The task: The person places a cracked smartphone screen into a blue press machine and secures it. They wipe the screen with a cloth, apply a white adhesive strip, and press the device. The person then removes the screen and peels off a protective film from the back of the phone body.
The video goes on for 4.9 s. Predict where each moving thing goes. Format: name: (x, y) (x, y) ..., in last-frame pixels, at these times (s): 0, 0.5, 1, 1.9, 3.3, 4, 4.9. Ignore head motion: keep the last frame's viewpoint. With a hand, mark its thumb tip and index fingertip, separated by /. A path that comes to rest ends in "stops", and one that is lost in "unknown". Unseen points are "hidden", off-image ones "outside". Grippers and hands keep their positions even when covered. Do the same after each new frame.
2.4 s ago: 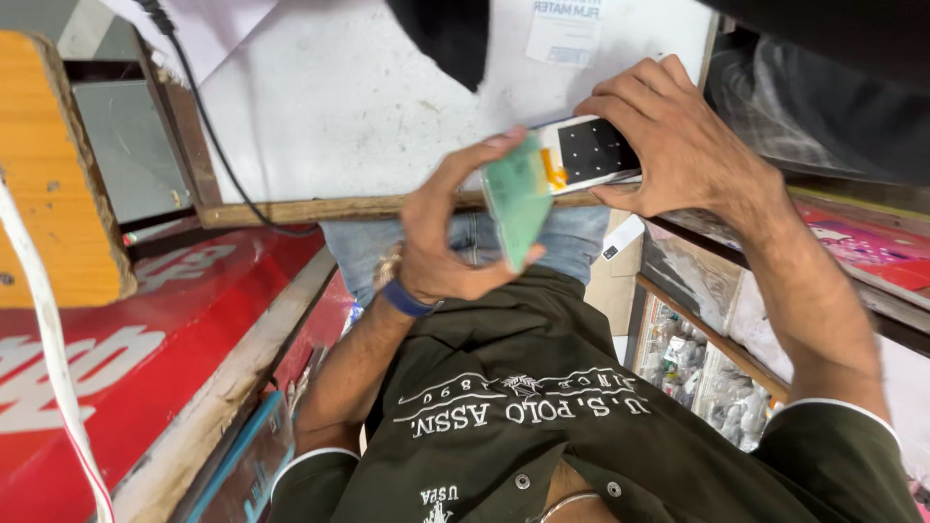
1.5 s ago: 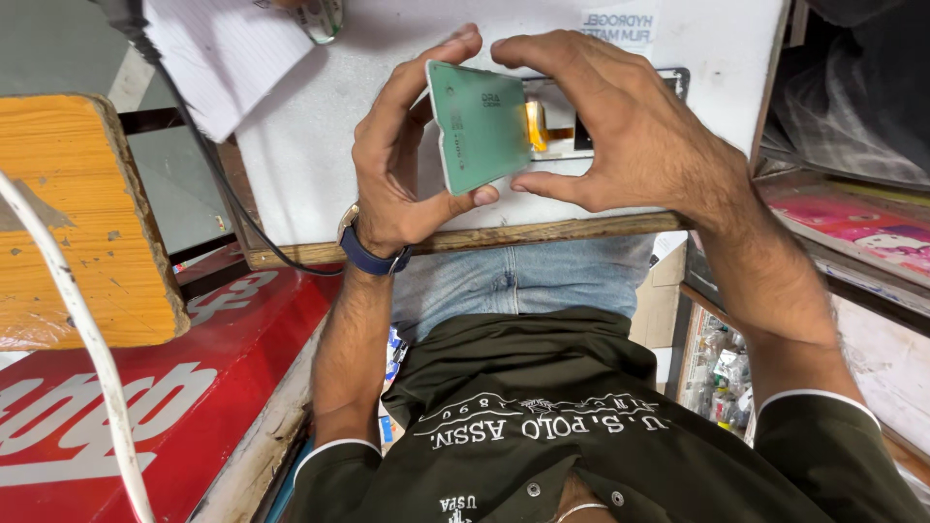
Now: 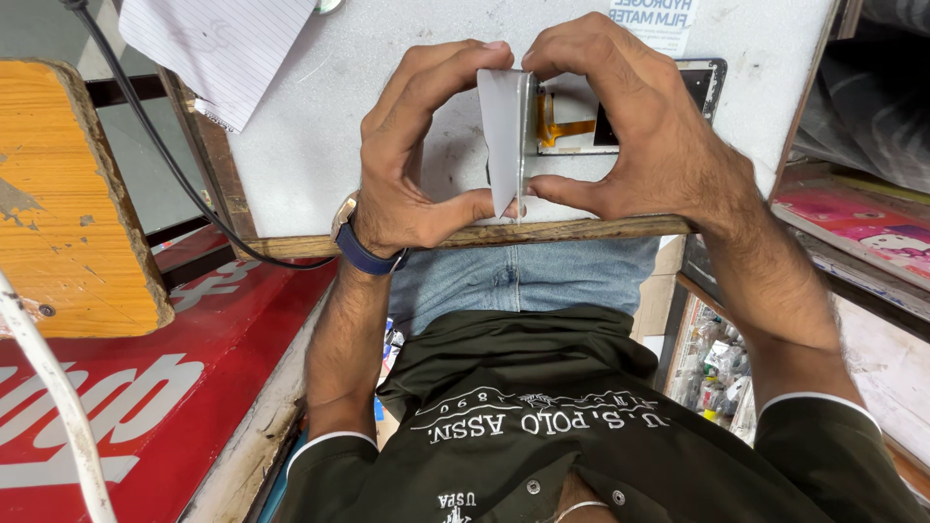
blue-edged smartphone body: (618, 108) (623, 106) (627, 98) (633, 93) (638, 86) stops
green-backed phone screen panel: (504, 139) (496, 129) (488, 122) (480, 117) (478, 116) (477, 121) (476, 128)
white backlight sheet: (523, 138) (594, 103) (649, 86) (692, 74) (659, 82) (637, 92) (633, 80)
translucent white film sheet: (501, 139) (496, 129) (488, 122) (480, 117) (478, 116) (477, 121) (477, 132)
left hand: (519, 211)/(492, 62) (522, 207)/(479, 52) (514, 197)/(468, 45) (517, 199)/(453, 32) (514, 197)/(458, 39) (508, 204)/(456, 52) (504, 206)/(460, 69)
right hand: (529, 182)/(528, 64) (553, 175)/(557, 44) (572, 171)/(580, 45) (613, 158)/(624, 49) (678, 144)/outside (665, 144)/(688, 62) (532, 113)/(530, 45)

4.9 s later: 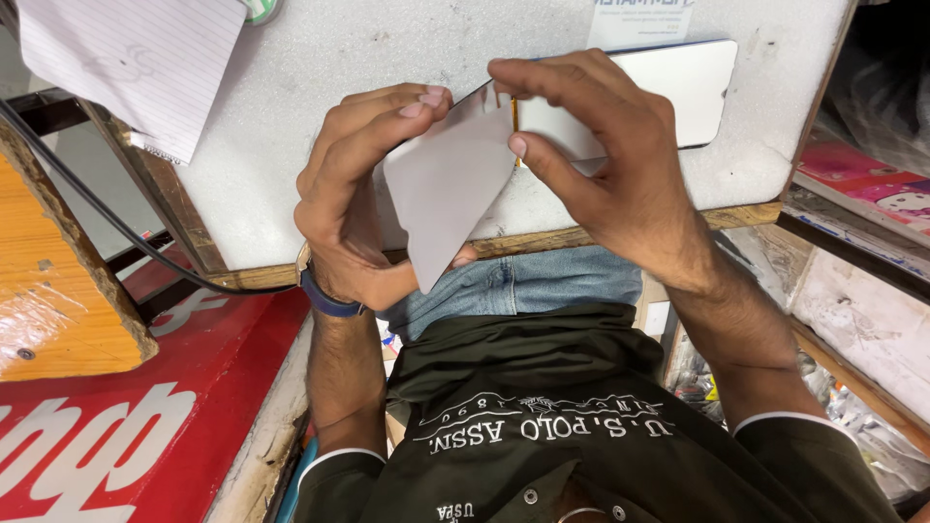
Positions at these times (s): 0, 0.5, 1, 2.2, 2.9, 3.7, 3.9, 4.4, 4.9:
green-backed phone screen panel: (448, 174) (444, 172) (453, 175) (458, 180) (457, 180) (463, 181) stops
translucent white film sheet: (450, 174) (468, 174) (499, 181) (606, 220) (644, 108) (634, 108) (629, 108) stops
left hand: (487, 250)/(423, 117) (481, 242)/(422, 109) (488, 244)/(432, 112) (492, 242)/(443, 119) (493, 252)/(441, 117) (495, 251)/(451, 117) (495, 254)/(452, 119) (498, 246)/(456, 109) (502, 247)/(457, 112)
right hand: (511, 143)/(503, 73) (564, 156)/(550, 132) (558, 160)/(546, 133) (674, 224)/(651, 216) (750, 151)/(716, 126) (654, 135)/(616, 118) (647, 140)/(609, 124) (586, 143)/(587, 112) (583, 146)/(583, 111)

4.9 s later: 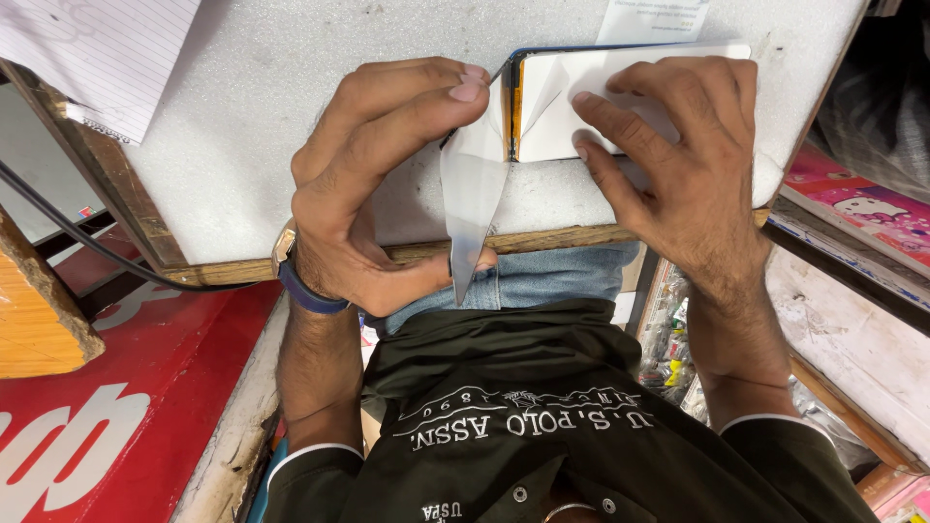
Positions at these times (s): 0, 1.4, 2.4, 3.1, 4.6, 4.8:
right hand: (583, 145)/(587, 109) (571, 153)/(536, 125) (576, 159)/(538, 121) (567, 155)/(559, 109) (558, 151)/(533, 97) (558, 154)/(533, 105)

